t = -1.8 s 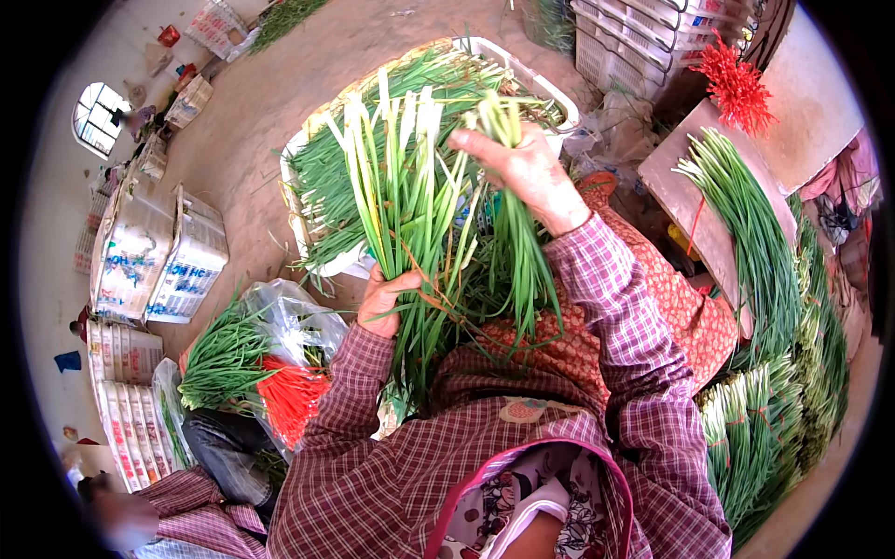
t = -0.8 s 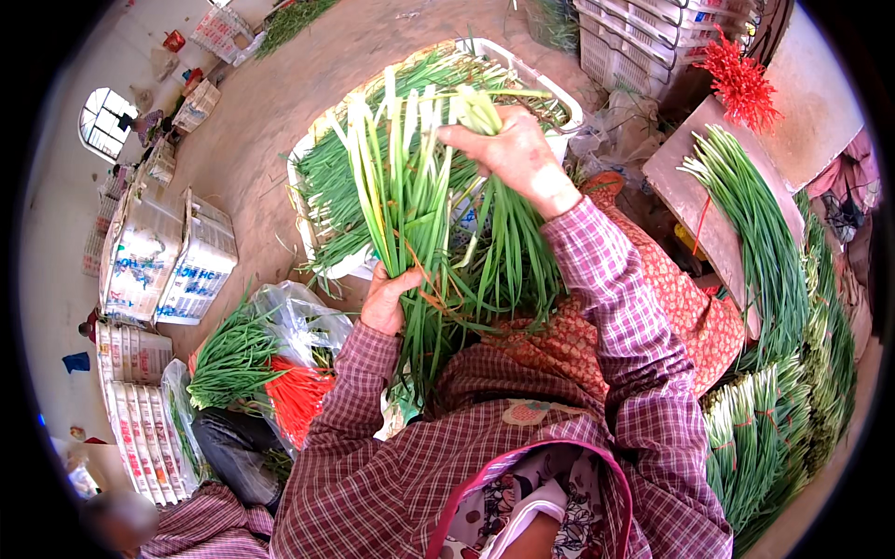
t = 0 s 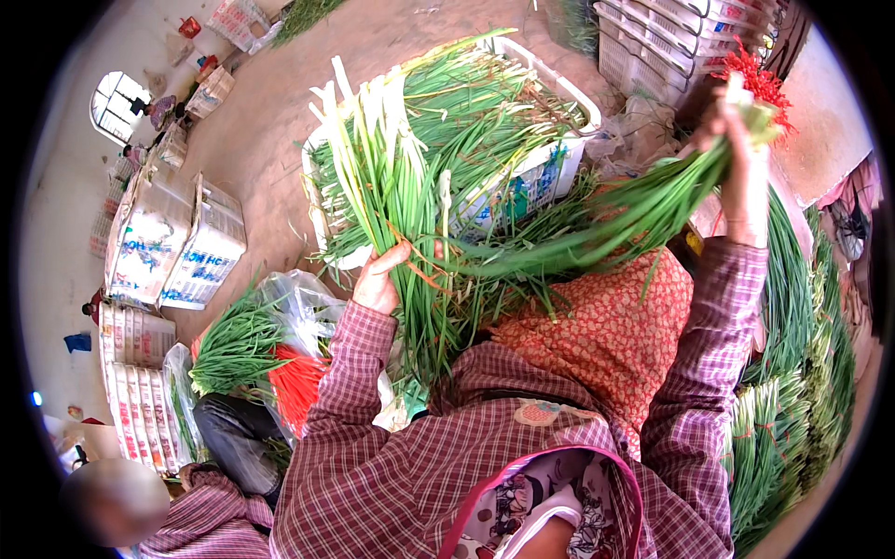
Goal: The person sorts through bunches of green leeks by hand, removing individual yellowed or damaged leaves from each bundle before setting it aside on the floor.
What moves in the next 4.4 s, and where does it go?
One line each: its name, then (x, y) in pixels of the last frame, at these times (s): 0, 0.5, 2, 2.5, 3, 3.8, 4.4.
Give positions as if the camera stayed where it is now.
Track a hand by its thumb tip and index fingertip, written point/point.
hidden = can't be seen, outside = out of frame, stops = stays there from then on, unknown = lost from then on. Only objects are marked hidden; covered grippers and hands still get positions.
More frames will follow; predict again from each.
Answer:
bunch of green leeks with yellowed leaves: (397, 224) (433, 213) (398, 217) (419, 217) (409, 235) (436, 218) (440, 206)
bunch of green leeks: (657, 198) (535, 221) (622, 211) (560, 204) (600, 200) (561, 213) (542, 228)
left hand: (400, 241)/(419, 229) (433, 250)/(438, 229) (416, 230)/(419, 213) (446, 241)/(446, 215) (428, 259)/(429, 232) (432, 217)/(450, 201) (440, 217)/(472, 221)
right hand: (722, 104)/(710, 97) (471, 141)/(494, 128) (572, 121)/(589, 109) (461, 215)/(481, 196) (578, 108)/(595, 99) (520, 130)/(518, 121) (476, 143)/(481, 137)

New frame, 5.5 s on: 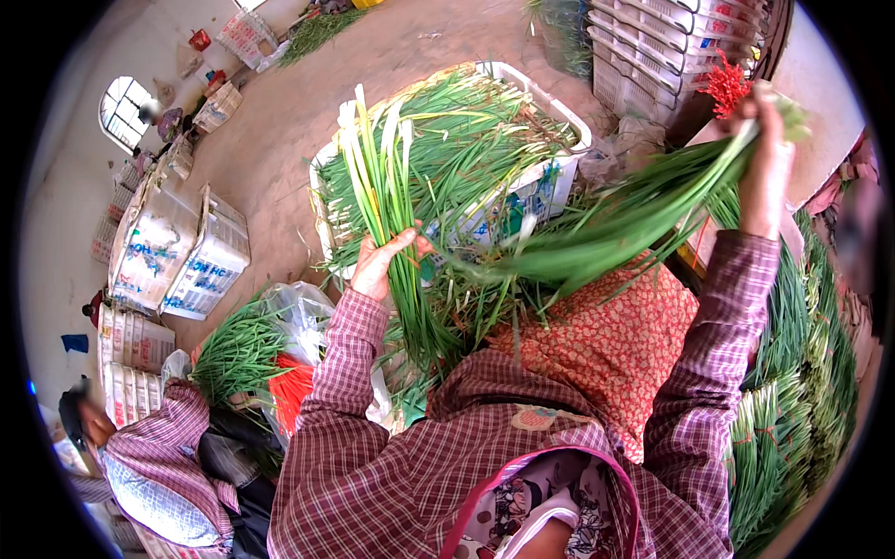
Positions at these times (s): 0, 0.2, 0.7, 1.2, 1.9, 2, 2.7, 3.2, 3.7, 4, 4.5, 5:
bunch of green leeks with yellowed leaves: (394, 226) (416, 230) (442, 223) (435, 220) (445, 215) (441, 216) (404, 235) (420, 235) (426, 238) (393, 245) (431, 230) (437, 228)
bunch of green leeks: (657, 198) (591, 217) (544, 241) (572, 245) (552, 248) (561, 246) (613, 229) (578, 230) (564, 222) (664, 194) (531, 242) (573, 213)
left hand: (411, 232)/(417, 223) (433, 238)/(441, 227) (461, 241)/(473, 226) (445, 225)/(456, 218) (457, 221)/(458, 212) (454, 220)/(453, 214) (417, 229)/(422, 233) (432, 240)/(442, 234) (441, 233)/(443, 219) (401, 225)/(410, 219) (445, 221)/(455, 212) (460, 231)/(456, 213)
right hand: (751, 93)/(740, 91) (568, 108)/(571, 119) (475, 178)/(478, 166) (508, 183)/(515, 164) (500, 159)/(511, 150) (515, 158)/(527, 149) (580, 143)/(586, 128) (517, 159)/(513, 148) (547, 123)/(548, 126) (761, 99)/(744, 97) (485, 153)/(490, 149) (531, 117)/(530, 111)

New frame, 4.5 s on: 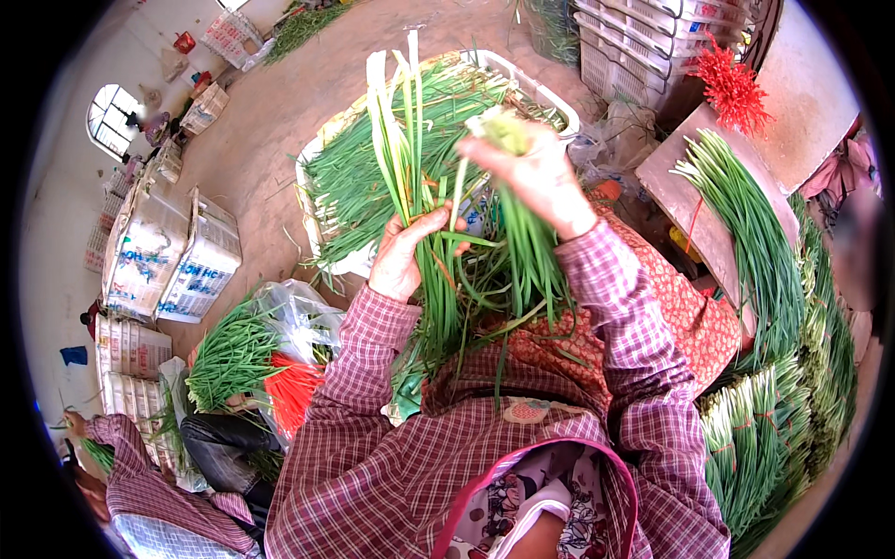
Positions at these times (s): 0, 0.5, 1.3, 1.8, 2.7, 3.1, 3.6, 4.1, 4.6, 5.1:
bunch of green leeks with yellowed leaves: (422, 221) (428, 219) (421, 220) (451, 224) (446, 220) (429, 220) (364, 224) (446, 222) (454, 234) (392, 260)
bunch of green leeks: (526, 231) (569, 201) (589, 215) (528, 234) (531, 243) (519, 245) (546, 247) (521, 219) (527, 224) (588, 196)
left hand: (437, 211)/(446, 202) (452, 221)/(447, 203) (429, 204)/(427, 193) (467, 210)/(459, 186) (451, 188)/(445, 177) (447, 181)/(448, 179) (376, 179)/(377, 181) (472, 206)/(466, 201) (468, 202)/(470, 202) (391, 232)/(407, 244)
right hand: (476, 141)/(481, 137) (523, 102)/(522, 96) (545, 121)/(561, 112) (472, 159)/(478, 150) (473, 179)/(474, 175) (476, 183)/(478, 179) (534, 194)/(535, 182) (489, 136)/(490, 128) (521, 123)/(515, 119) (627, 83)/(617, 76)

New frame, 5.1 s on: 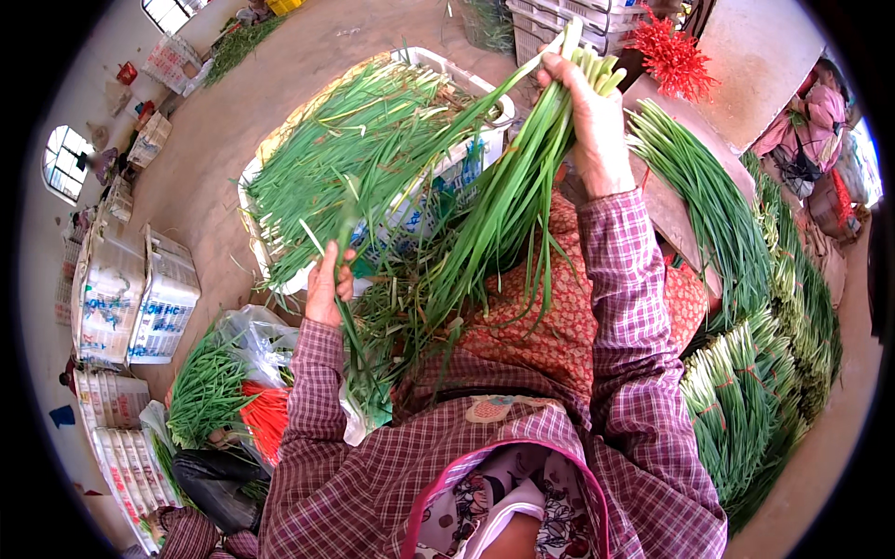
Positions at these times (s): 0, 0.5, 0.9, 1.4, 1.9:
bunch of green leeks with yellowed leaves: (340, 273) (421, 213) (391, 214) (391, 209) (406, 208)
bunch of green leeks: (523, 182) (505, 198) (512, 198) (488, 217) (451, 242)
left hand: (334, 244)/(353, 254) (470, 200)/(464, 190) (427, 190)/(423, 188) (426, 188)/(420, 185) (428, 199)/(417, 179)
right hand: (553, 61)/(543, 56) (513, 95)/(508, 92) (544, 94)/(534, 89) (458, 125)/(458, 122) (397, 152)/(403, 136)

